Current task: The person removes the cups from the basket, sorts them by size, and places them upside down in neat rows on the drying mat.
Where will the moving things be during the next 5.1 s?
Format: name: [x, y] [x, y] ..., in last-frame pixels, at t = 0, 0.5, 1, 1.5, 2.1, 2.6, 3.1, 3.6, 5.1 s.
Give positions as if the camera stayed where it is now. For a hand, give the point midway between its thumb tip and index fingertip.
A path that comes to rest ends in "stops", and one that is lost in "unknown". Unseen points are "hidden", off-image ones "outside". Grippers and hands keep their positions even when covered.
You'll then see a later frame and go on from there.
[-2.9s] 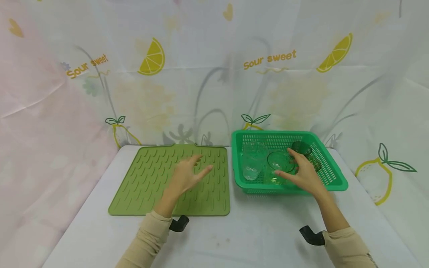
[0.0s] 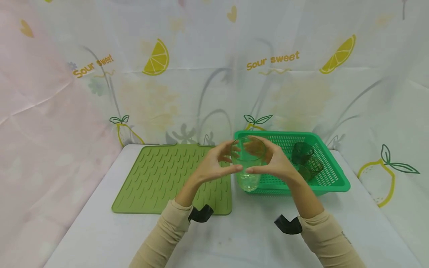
tall light green glass: [249, 164] [244, 165] [241, 166] [239, 161] [244, 157] [245, 157] [244, 156] [246, 156] [229, 150]
left hand: [238, 153] [239, 154] [239, 159] [232, 152] [225, 150] [221, 149] [221, 149] [221, 151] [159, 202]
right hand: [245, 153] [240, 155] [237, 159] [254, 159] [261, 162] [259, 162] [256, 160] [258, 157] [229, 136]

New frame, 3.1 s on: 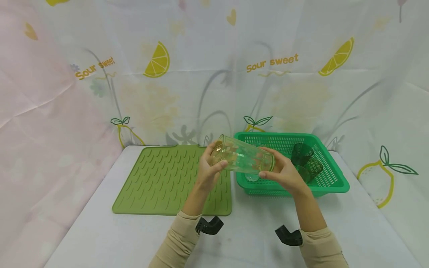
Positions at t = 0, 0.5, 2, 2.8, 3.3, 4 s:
tall light green glass: [244, 156] [245, 156] [228, 151] [210, 145] [204, 144] [194, 144]
left hand: [220, 150] [221, 151] [159, 203] [107, 221] [113, 210] [118, 208]
right hand: [256, 161] [257, 158] [228, 137] [209, 133] [201, 131] [189, 132]

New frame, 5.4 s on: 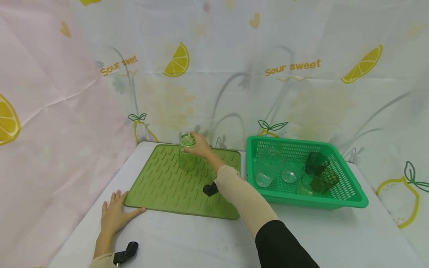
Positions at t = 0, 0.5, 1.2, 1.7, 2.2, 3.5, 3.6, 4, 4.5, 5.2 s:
right hand: [181, 140] [184, 140] [179, 141] [184, 141] [195, 141] [239, 145] [243, 146] [257, 151] [267, 156] [267, 160]

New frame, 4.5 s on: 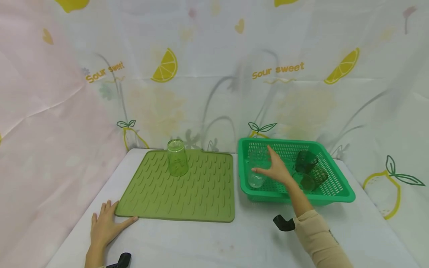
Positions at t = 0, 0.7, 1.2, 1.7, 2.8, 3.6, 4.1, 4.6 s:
tall clear glass: [258, 167] [257, 169] [258, 165] [259, 165] [249, 172] [239, 178] stops
left hand: [121, 211] [121, 211] [123, 204] [154, 191] [208, 173] [234, 170] stops
right hand: [258, 157] [258, 161] [260, 157] [259, 156] [245, 162] [237, 169] stops

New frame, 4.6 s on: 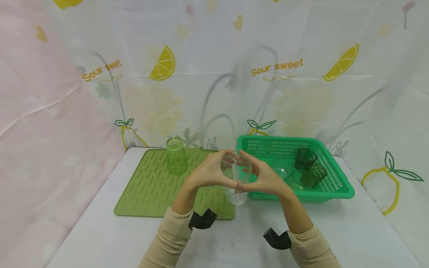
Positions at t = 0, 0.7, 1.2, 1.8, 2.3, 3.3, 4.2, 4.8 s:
tall clear glass: [237, 178] [233, 165] [234, 166] [238, 166] [241, 166] [241, 170] [232, 166] [226, 164]
left hand: [234, 168] [219, 158] [218, 158] [216, 158] [218, 158] [216, 172] [157, 200] [126, 215]
right hand: [234, 168] [247, 172] [252, 172] [252, 171] [253, 165] [256, 162] [242, 154] [238, 151]

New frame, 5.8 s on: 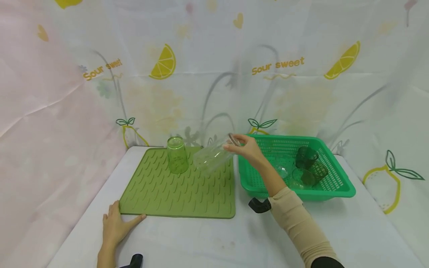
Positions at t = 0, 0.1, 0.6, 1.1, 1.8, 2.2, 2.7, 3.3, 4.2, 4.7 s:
tall clear glass: [215, 156] [213, 155] [210, 150] [205, 150] [200, 151] [199, 153] stops
right hand: [225, 140] [223, 139] [211, 136] [201, 137] [194, 138] [191, 142] [190, 142] [190, 142] [191, 142] [193, 141]

